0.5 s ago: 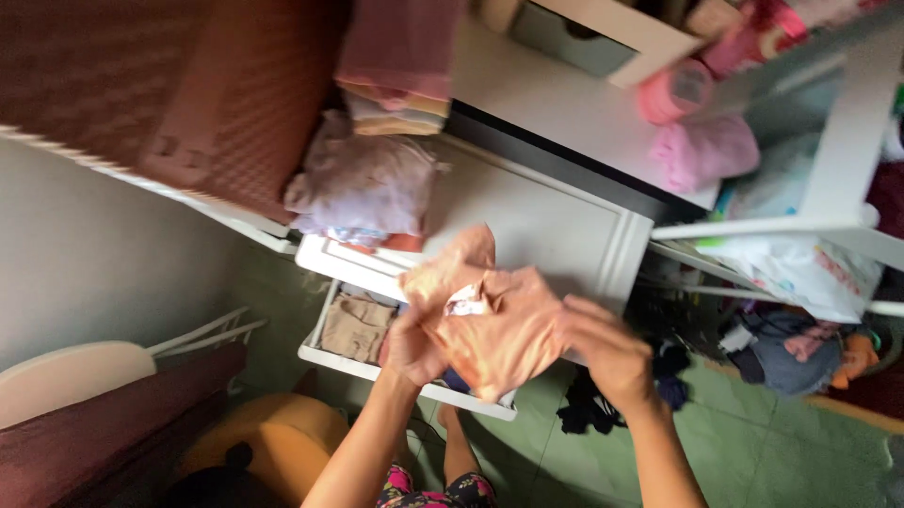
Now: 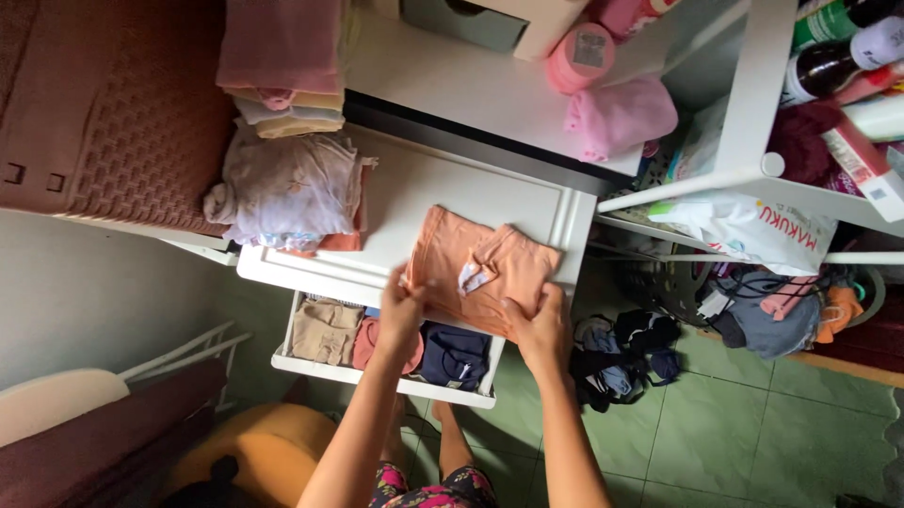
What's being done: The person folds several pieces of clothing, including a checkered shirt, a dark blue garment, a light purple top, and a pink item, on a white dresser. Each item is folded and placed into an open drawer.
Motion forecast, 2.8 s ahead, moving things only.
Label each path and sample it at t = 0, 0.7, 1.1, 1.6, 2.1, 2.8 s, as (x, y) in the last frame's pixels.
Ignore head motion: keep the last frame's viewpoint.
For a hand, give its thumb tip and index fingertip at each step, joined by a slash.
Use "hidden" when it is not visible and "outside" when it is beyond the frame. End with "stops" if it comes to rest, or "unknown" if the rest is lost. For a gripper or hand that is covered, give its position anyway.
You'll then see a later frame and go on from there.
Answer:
peach garment: (483, 275) (455, 272) (466, 284) (485, 281) (478, 279) (482, 317)
left hand: (430, 286)/(418, 260) (494, 325)/(504, 317) (478, 335)/(500, 314) (459, 277)/(448, 287) (495, 293)/(474, 251) (462, 327)/(429, 310)
right hand: (505, 303)/(541, 288) (541, 274)/(518, 260) (539, 287)/(527, 286) (513, 239)/(520, 243) (475, 285)/(472, 235) (504, 331)/(514, 320)

